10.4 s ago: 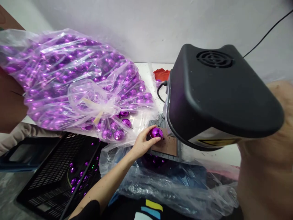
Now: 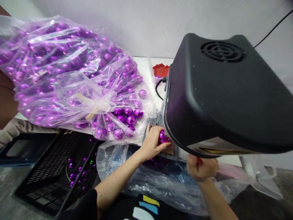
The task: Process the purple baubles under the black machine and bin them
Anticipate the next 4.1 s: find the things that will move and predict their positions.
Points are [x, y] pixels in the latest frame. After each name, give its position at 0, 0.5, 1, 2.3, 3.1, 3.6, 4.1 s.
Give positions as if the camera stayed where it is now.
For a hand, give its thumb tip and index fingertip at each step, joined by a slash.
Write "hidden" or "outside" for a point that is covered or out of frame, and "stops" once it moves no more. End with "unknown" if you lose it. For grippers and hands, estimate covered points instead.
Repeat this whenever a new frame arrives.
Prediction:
shiny purple bauble: [163, 137] [159, 147] hidden hidden hidden hidden hidden
shiny purple bauble: hidden hidden hidden [160, 133] [164, 137] [164, 136] [162, 139]
red-handled drill press lever: [199, 161] hidden hidden outside outside [258, 175] [227, 180]
left hand: [170, 142]/[168, 131] [164, 154]/[163, 138] [139, 119]/[143, 112] [164, 139]/[163, 131] [169, 143]/[166, 131] [169, 143]/[168, 134] [168, 143]/[168, 131]

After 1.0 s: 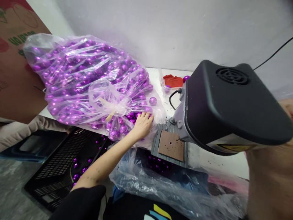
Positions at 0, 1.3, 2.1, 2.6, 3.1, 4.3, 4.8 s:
shiny purple bauble: hidden [170, 139] [173, 143] [174, 142] [172, 145] [162, 166] hidden
red-handled drill press lever: hidden outside outside [268, 176] [240, 184] hidden hidden
left hand: [150, 124]/[154, 118] [174, 144]/[172, 138] [179, 149]/[176, 137] [179, 149]/[178, 141] [178, 149]/[177, 138] [159, 179]/[174, 163] [149, 124]/[144, 120]
right hand: [266, 105]/[252, 115] [281, 102]/[249, 115] [275, 103]/[249, 114] [239, 158]/[233, 157] [222, 169]/[218, 167] unknown

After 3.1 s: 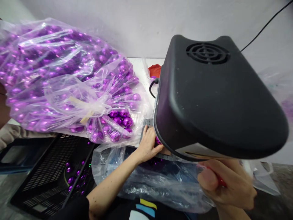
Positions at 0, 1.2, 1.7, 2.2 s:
shiny purple bauble: [158, 141] [149, 164] hidden hidden
shiny purple bauble: hidden hidden [129, 122] [143, 137]
left hand: [164, 144]/[164, 132] [146, 178]/[160, 160] [134, 121]/[130, 117] [140, 133]/[145, 132]

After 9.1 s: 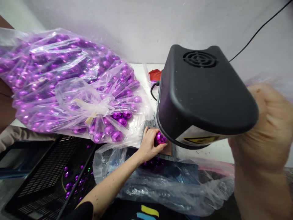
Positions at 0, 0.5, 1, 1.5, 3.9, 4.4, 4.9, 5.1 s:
shiny purple bauble: hidden hidden hidden hidden hidden hidden [133, 126] [149, 135]
red-handled drill press lever: hidden [252, 147] [258, 98] [260, 102] hidden hidden hidden [260, 102]
left hand: [167, 145]/[163, 132] [164, 143]/[162, 135] [169, 141]/[161, 131] [165, 142]/[163, 135] [166, 145]/[163, 133] [145, 155]/[146, 140] [138, 129]/[136, 119] [148, 133]/[151, 132]
right hand: [244, 91]/[224, 106] [227, 140]/[221, 138] [239, 82]/[236, 102] [235, 85]/[224, 102] unknown

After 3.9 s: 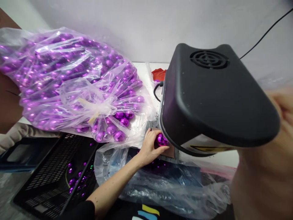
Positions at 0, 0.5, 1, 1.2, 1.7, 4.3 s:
shiny purple bauble: hidden hidden [135, 126] [150, 136] [160, 136] [164, 139]
left hand: [167, 147]/[165, 134] [146, 157]/[148, 141] [140, 129]/[138, 119] [149, 134]/[153, 133] [163, 142]/[160, 131] [169, 146]/[167, 135]

